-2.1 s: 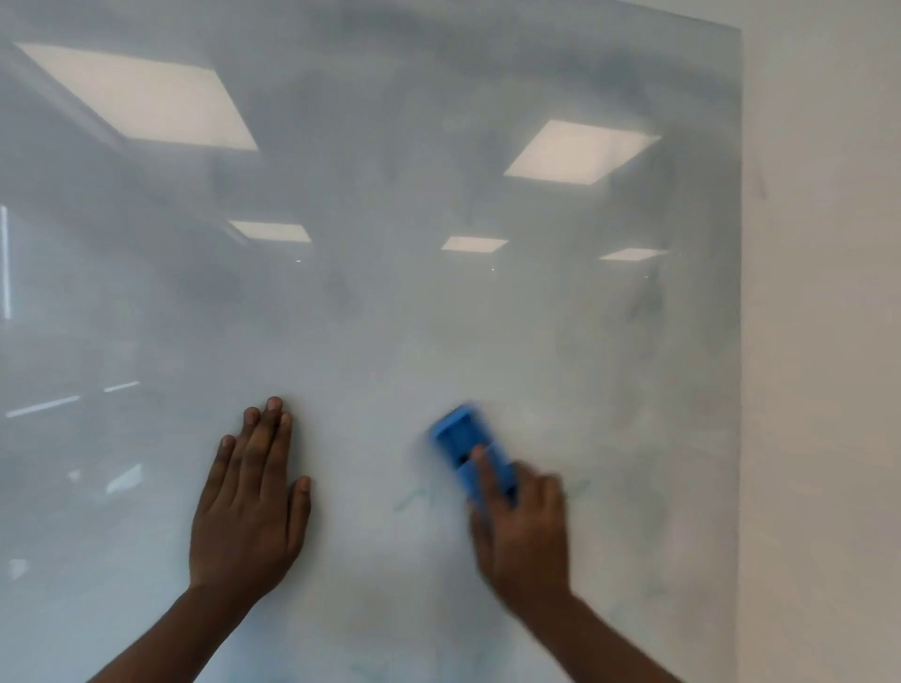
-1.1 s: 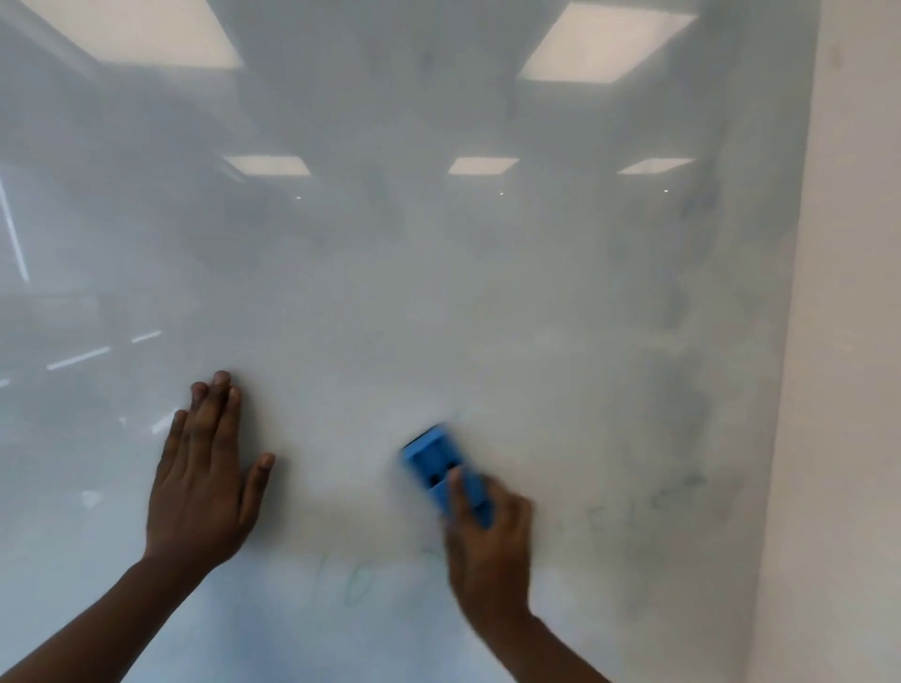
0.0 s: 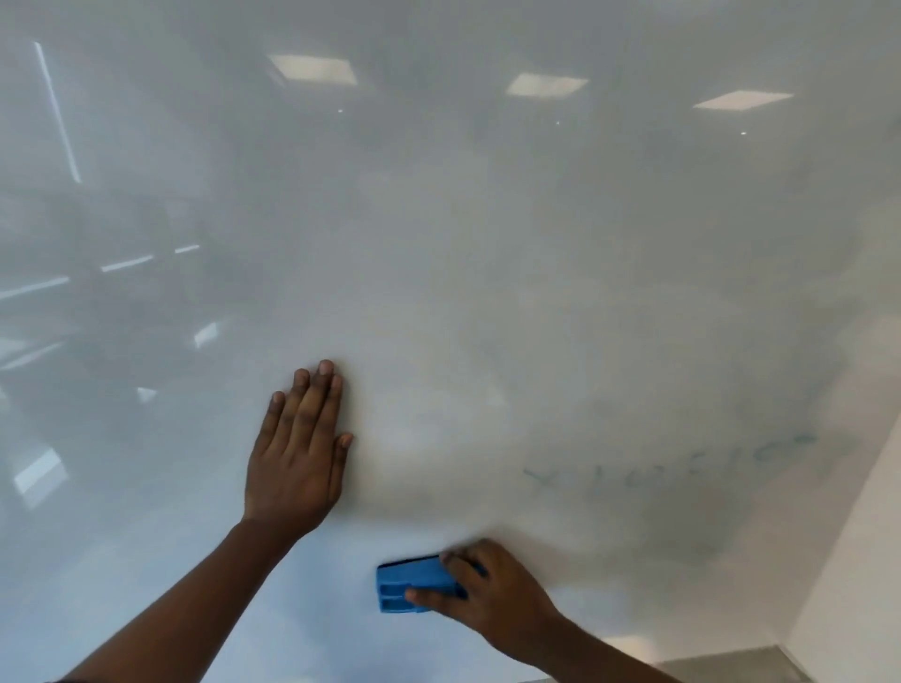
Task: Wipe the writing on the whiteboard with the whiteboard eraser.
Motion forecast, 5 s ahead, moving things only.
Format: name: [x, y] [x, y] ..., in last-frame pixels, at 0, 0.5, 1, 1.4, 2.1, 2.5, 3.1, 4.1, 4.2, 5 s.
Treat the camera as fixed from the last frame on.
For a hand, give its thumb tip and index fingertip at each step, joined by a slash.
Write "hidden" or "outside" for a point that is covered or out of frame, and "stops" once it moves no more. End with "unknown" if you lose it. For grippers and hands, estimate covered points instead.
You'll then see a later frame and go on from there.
blue whiteboard eraser: [429, 582] [505, 511] [616, 451] [806, 407] [804, 464] [791, 459] [668, 399] outside outside outside
left hand: [339, 428]/[327, 373] [387, 426]/[372, 373] [503, 408]/[499, 353] [552, 416]/[551, 364] [580, 431]/[573, 375] [534, 436]/[514, 377] [421, 396]/[382, 332] [185, 227]/[140, 144] [186, 230]/[142, 143] outside
right hand: [445, 571]/[410, 566] [521, 530]/[512, 507] [614, 474]/[642, 439] [774, 423]/[842, 391] [750, 494]/[788, 458] [761, 491]/[802, 460] [635, 401]/[692, 371] outside outside outside

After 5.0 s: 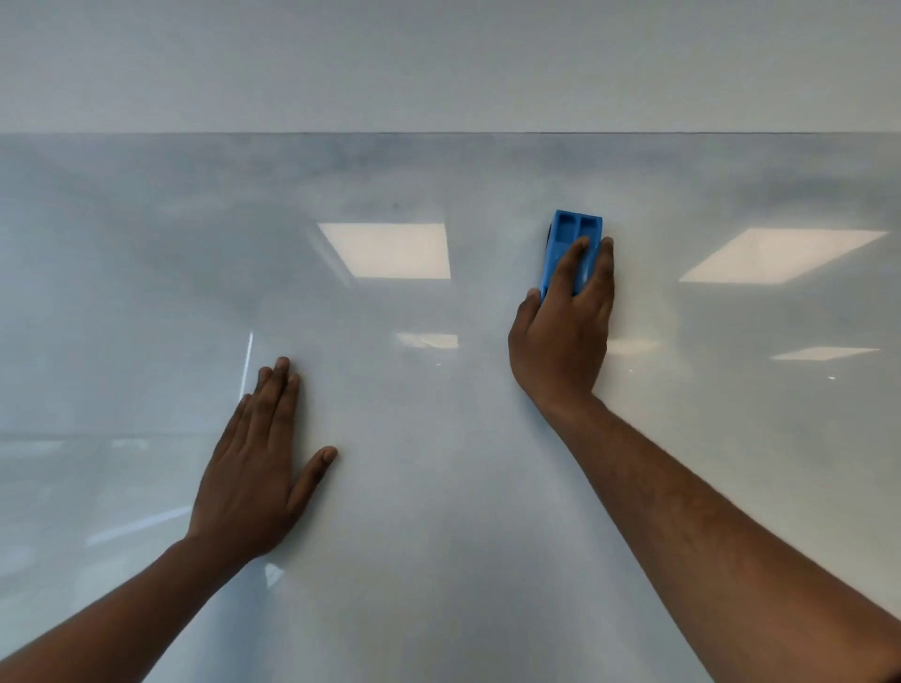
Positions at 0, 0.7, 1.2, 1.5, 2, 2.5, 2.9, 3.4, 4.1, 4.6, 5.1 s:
blue whiteboard eraser: [570, 262] [35, 294] [322, 274] [134, 257] outside [290, 308] outside [114, 518] [136, 677] outside outside
left hand: [327, 443]/[290, 373] [154, 477]/[163, 425] [27, 507]/[15, 431] [13, 519]/[0, 444] outside [40, 527]/[47, 464] [26, 583]/[27, 515] outside outside outside outside
right hand: [537, 287]/[587, 240] [58, 341]/[46, 276] [302, 292]/[340, 257] [125, 289]/[144, 248] outside [288, 329]/[303, 289] outside [129, 552]/[131, 495] outside/[151, 669] outside outside

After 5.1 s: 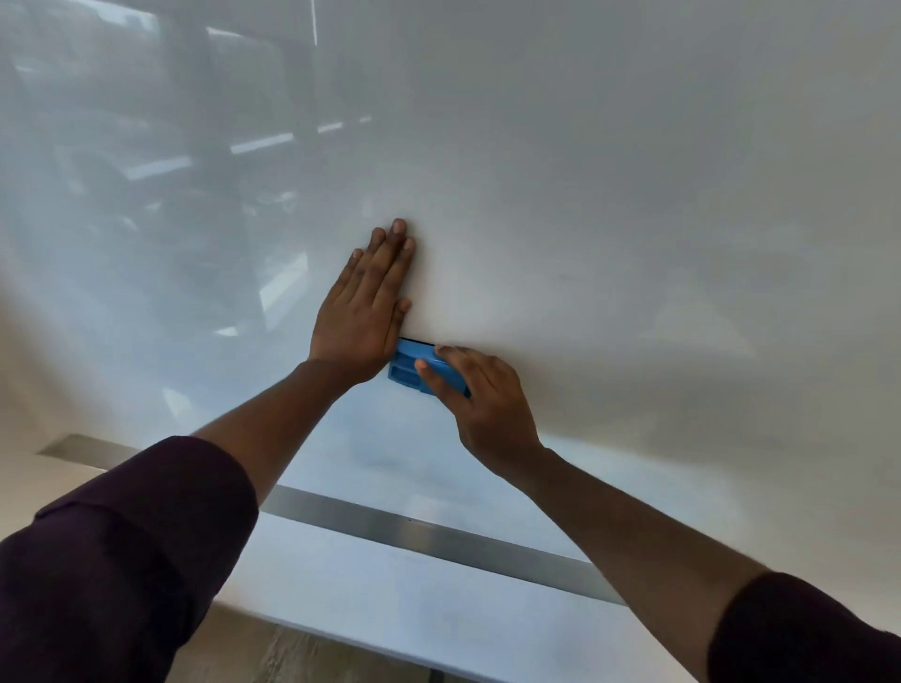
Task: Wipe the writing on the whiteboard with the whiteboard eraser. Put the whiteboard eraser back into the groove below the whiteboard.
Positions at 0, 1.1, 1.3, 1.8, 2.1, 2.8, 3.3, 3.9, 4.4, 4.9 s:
blue whiteboard eraser: [434, 370] [513, 535] [534, 421] [663, 317] outside [729, 300] [597, 526] [580, 564] stops
left hand: [397, 292]/[395, 237] [419, 332]/[410, 278] [482, 303]/[486, 242] [595, 213]/[604, 139] [694, 159]/[716, 59] [639, 302]/[678, 227] [558, 522]/[550, 487] [544, 577]/[545, 548] [540, 596]/[554, 556] [535, 583]/[522, 543]
right hand: [450, 382]/[424, 360] [509, 523]/[510, 532] [556, 436]/[524, 400] [695, 336]/[668, 301] outside [730, 337]/[753, 270] [595, 559]/[625, 505] [593, 590]/[595, 564] [600, 602]/[611, 560] [618, 602]/[608, 573]

